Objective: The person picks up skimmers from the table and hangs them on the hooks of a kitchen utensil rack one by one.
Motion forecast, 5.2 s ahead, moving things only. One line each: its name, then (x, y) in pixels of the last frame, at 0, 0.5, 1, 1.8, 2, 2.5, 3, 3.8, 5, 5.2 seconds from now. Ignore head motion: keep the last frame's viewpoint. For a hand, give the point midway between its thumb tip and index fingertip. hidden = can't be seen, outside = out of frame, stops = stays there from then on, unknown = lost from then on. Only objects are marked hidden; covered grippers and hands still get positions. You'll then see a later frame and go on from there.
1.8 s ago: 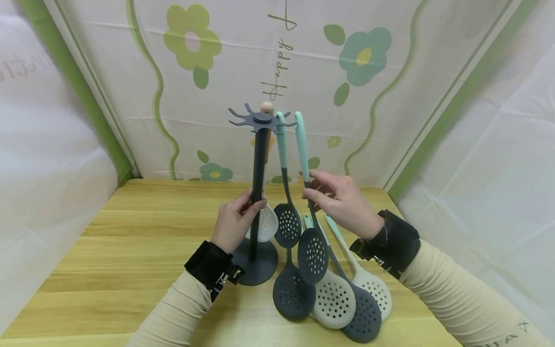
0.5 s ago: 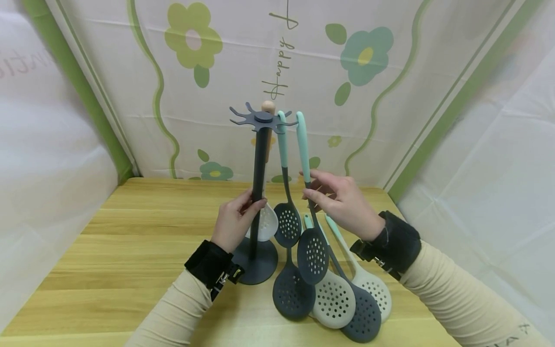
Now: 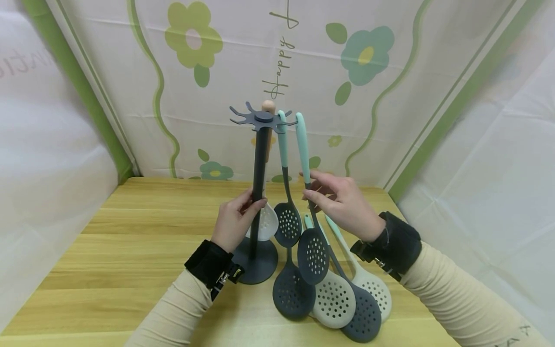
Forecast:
dark skimmer with mint handle: (310, 203) (310, 203) (308, 204) (305, 203) (303, 203) (296, 202) (294, 199) (290, 193) stops
right hand: (303, 187) (304, 187) (301, 187) (298, 185) (293, 187) (289, 189) (288, 191) (289, 198) (301, 220) (304, 226)

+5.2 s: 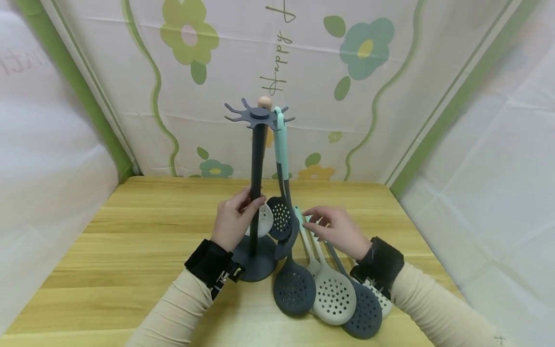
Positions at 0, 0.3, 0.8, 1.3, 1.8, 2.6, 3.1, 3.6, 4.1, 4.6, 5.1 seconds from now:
white skimmer with mint handle: (323, 264) (323, 264) (323, 264) (323, 264) (323, 264) (324, 264) (324, 264) (325, 262) (327, 253) (328, 242) (328, 238)
right hand: (304, 223) (310, 227) (314, 234) (318, 243) (318, 251) (319, 259) (322, 259) (324, 260) (324, 245) (327, 236) (327, 232)

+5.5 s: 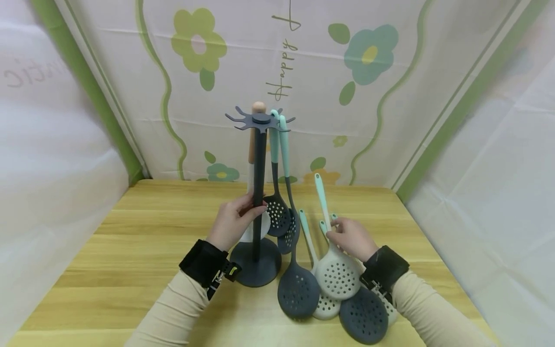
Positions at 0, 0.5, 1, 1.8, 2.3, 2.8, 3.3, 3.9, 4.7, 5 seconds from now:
white skimmer with mint handle: (330, 236) (331, 230) (332, 227) stops

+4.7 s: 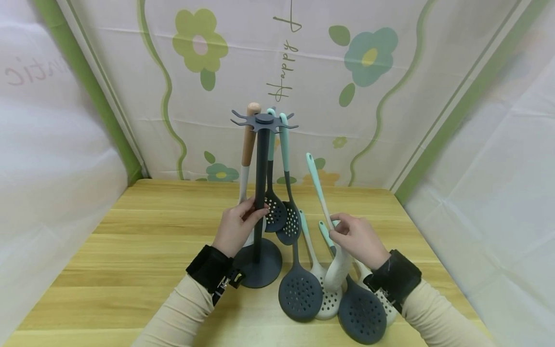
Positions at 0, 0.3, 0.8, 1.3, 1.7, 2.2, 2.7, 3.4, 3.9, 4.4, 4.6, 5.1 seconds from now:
white skimmer with mint handle: (331, 225) (329, 225) (327, 223) (324, 222) (323, 221) (322, 216) (316, 213) (311, 214) (311, 211) (309, 209) (309, 208) (304, 209)
right hand: (330, 227) (329, 227) (327, 227) (325, 228) (324, 228) (323, 226) (318, 226) (313, 230) (312, 225) (311, 223) (310, 222) (304, 222)

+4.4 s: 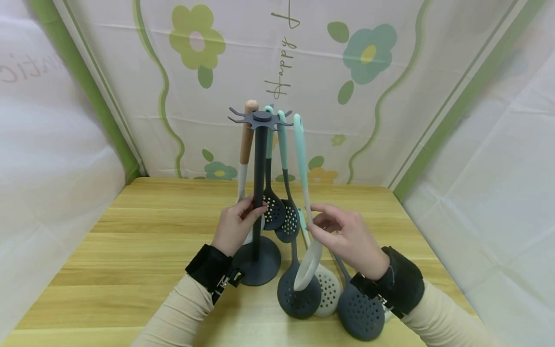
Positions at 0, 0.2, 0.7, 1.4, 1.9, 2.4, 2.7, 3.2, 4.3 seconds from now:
white skimmer with mint handle: (308, 207) (308, 206) (302, 207) (296, 204) (294, 200) (291, 197) stops
right hand: (309, 221) (308, 221) (303, 220) (297, 218) (295, 219) (295, 221) (299, 222) (315, 230) (335, 238)

